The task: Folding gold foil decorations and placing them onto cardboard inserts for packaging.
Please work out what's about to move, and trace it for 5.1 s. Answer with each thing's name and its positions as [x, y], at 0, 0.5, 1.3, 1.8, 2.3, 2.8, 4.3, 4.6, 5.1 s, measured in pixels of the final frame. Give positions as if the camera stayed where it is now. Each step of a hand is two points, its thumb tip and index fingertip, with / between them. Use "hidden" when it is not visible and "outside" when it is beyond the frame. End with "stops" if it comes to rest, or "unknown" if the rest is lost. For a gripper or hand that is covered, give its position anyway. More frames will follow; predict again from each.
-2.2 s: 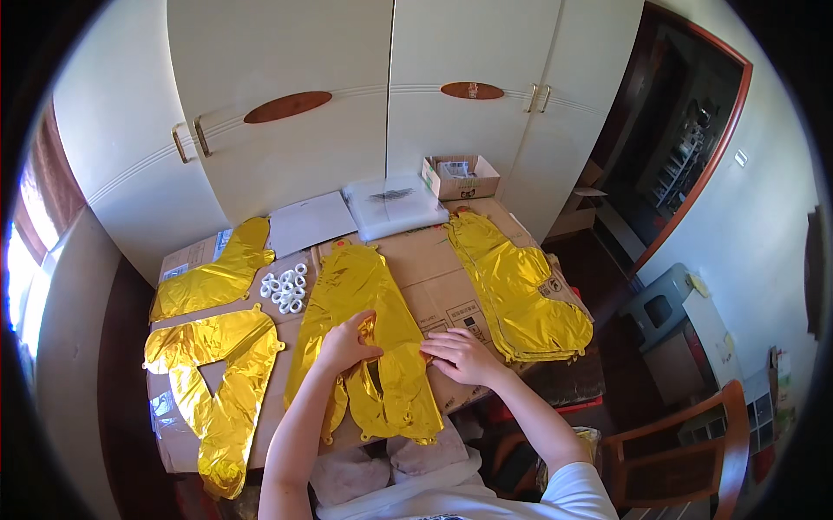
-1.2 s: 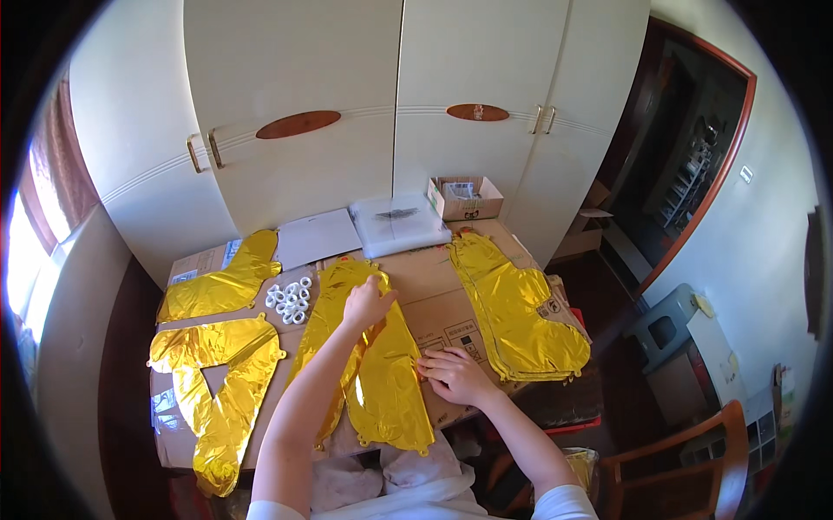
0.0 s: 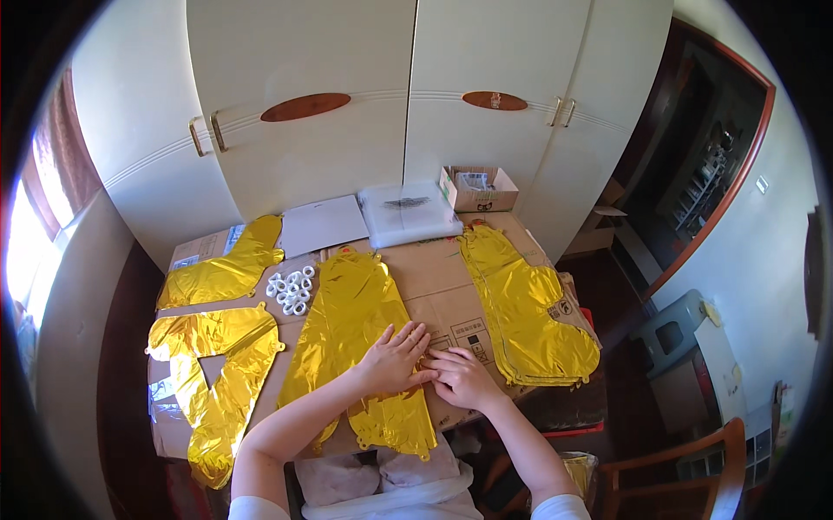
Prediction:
left hand: [434, 374]/[425, 331] [409, 322]/[398, 292] [411, 337]/[392, 278] [411, 341]/[392, 279] [409, 339]/[393, 277] [416, 318]/[392, 272] [372, 397]/[363, 352] [380, 401]/[369, 355] [381, 402]/[374, 353]
right hand: [435, 380]/[431, 373] [436, 380]/[426, 371] [413, 312]/[409, 305] [414, 339]/[408, 316] [431, 381]/[418, 346] [431, 378]/[423, 360] [416, 352]/[421, 329] stops

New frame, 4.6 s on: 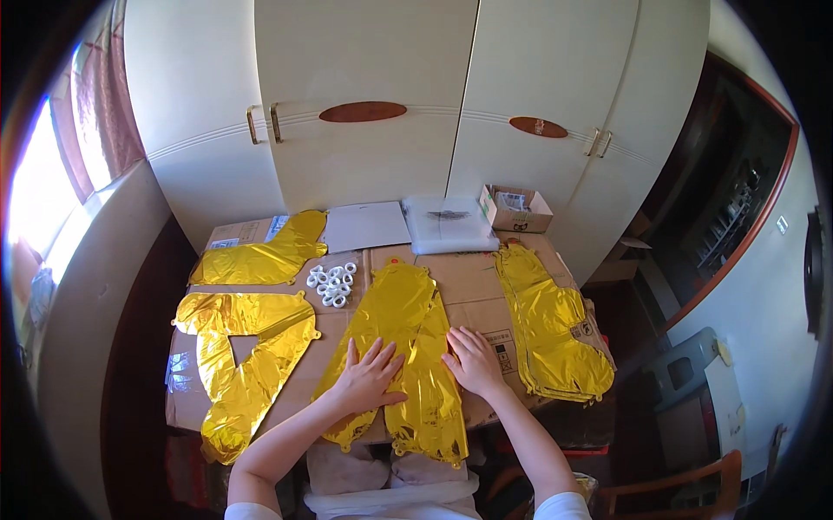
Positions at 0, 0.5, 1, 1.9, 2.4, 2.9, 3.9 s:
left hand: [404, 397]/[399, 353] [405, 399]/[405, 352] [402, 397]/[402, 351] [392, 367]/[380, 321] [393, 366]/[381, 321] [391, 361]/[381, 324] [388, 356]/[385, 323]

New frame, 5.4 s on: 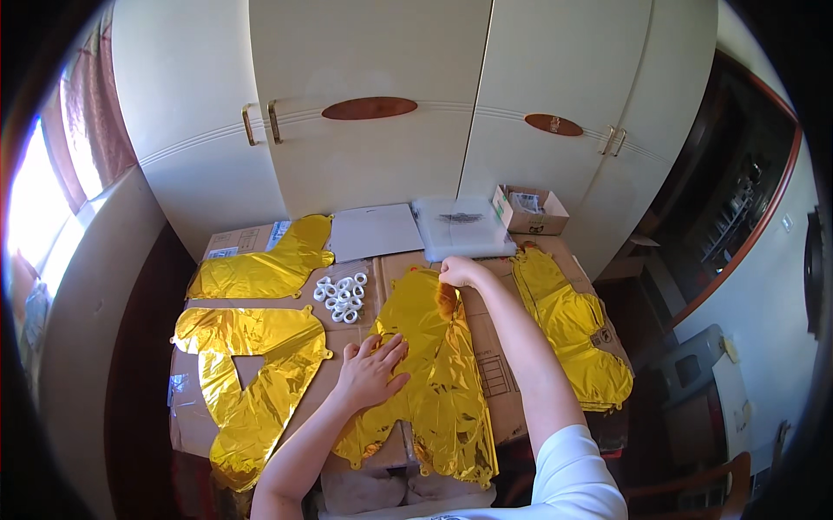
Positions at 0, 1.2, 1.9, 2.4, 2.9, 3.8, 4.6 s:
gold foil letter balloon: [423, 368] [427, 368] [427, 368] [426, 369] [419, 369] [438, 371] [444, 371]
right hand: [444, 280]/[445, 276] [444, 278]/[445, 275] [442, 274]/[447, 265] [462, 347]/[462, 333] [459, 371]/[460, 352] [440, 387]/[442, 378] [462, 393]/[458, 390]

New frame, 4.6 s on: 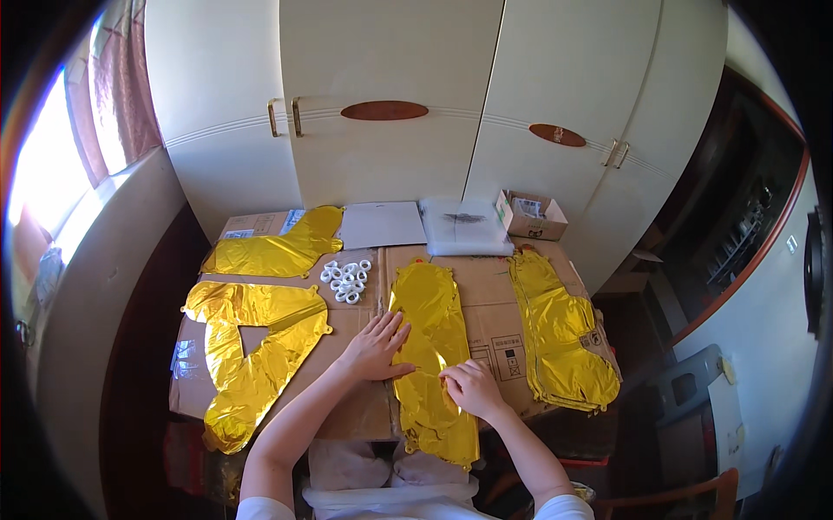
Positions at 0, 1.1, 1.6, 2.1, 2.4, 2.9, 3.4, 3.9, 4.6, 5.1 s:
left hand: [413, 368]/[406, 323] [415, 387]/[420, 327] [410, 362]/[408, 309] [403, 363]/[400, 299] [403, 364]/[400, 300] [404, 364]/[400, 300] [412, 336]/[398, 287] [412, 362]/[406, 306] stops
right hand: [449, 379]/[445, 375] [465, 386]/[455, 384] [464, 388]/[453, 385] [465, 389]/[452, 383] [424, 394]/[411, 375] [417, 410]/[401, 392] [418, 414]/[399, 402] [431, 405]/[421, 377] [452, 404]/[442, 387] [454, 402]/[446, 389]

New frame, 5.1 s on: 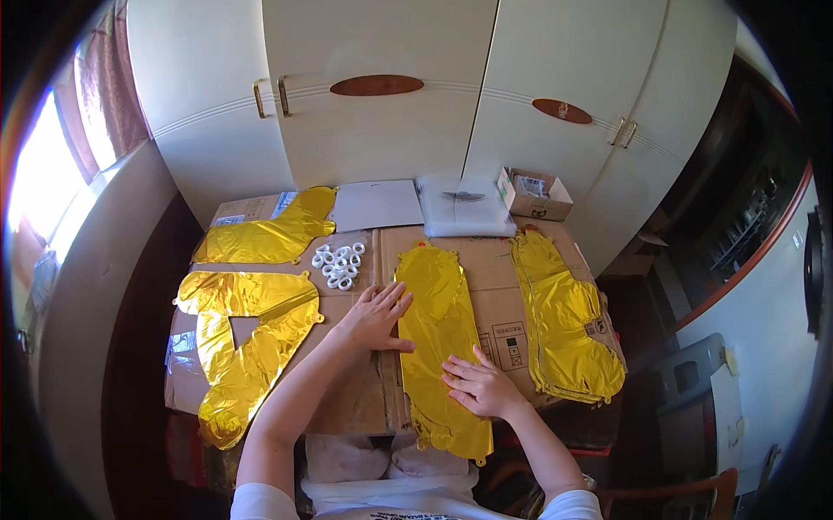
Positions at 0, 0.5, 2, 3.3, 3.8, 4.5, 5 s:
left hand: [411, 347]/[406, 291] [400, 346]/[393, 277] [401, 347]/[394, 276] [405, 376]/[411, 308] [404, 387]/[415, 311] [405, 370]/[408, 300] [404, 321]/[395, 273]
right hand: [452, 392]/[444, 378] [449, 391]/[445, 378] [438, 398]/[428, 372] [444, 390]/[433, 375] [446, 390]/[435, 376] [418, 395]/[408, 378] [419, 396]/[407, 378]

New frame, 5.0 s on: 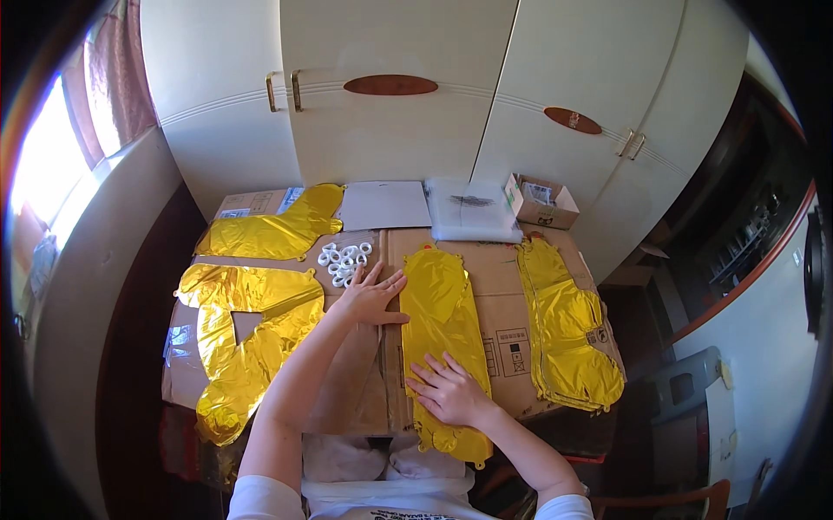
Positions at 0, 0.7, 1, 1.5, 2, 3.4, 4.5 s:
left hand: [408, 323]/[401, 275] [418, 342]/[407, 293] [418, 343]/[399, 286] [420, 342]/[400, 284] [432, 344]/[413, 287] unknown
right hand: [421, 398]/[410, 380] [415, 398]/[405, 381] [416, 402]/[405, 383] [416, 399]/[406, 380] [431, 403]/[418, 385] [462, 317]/[459, 293] [460, 312]/[461, 287]

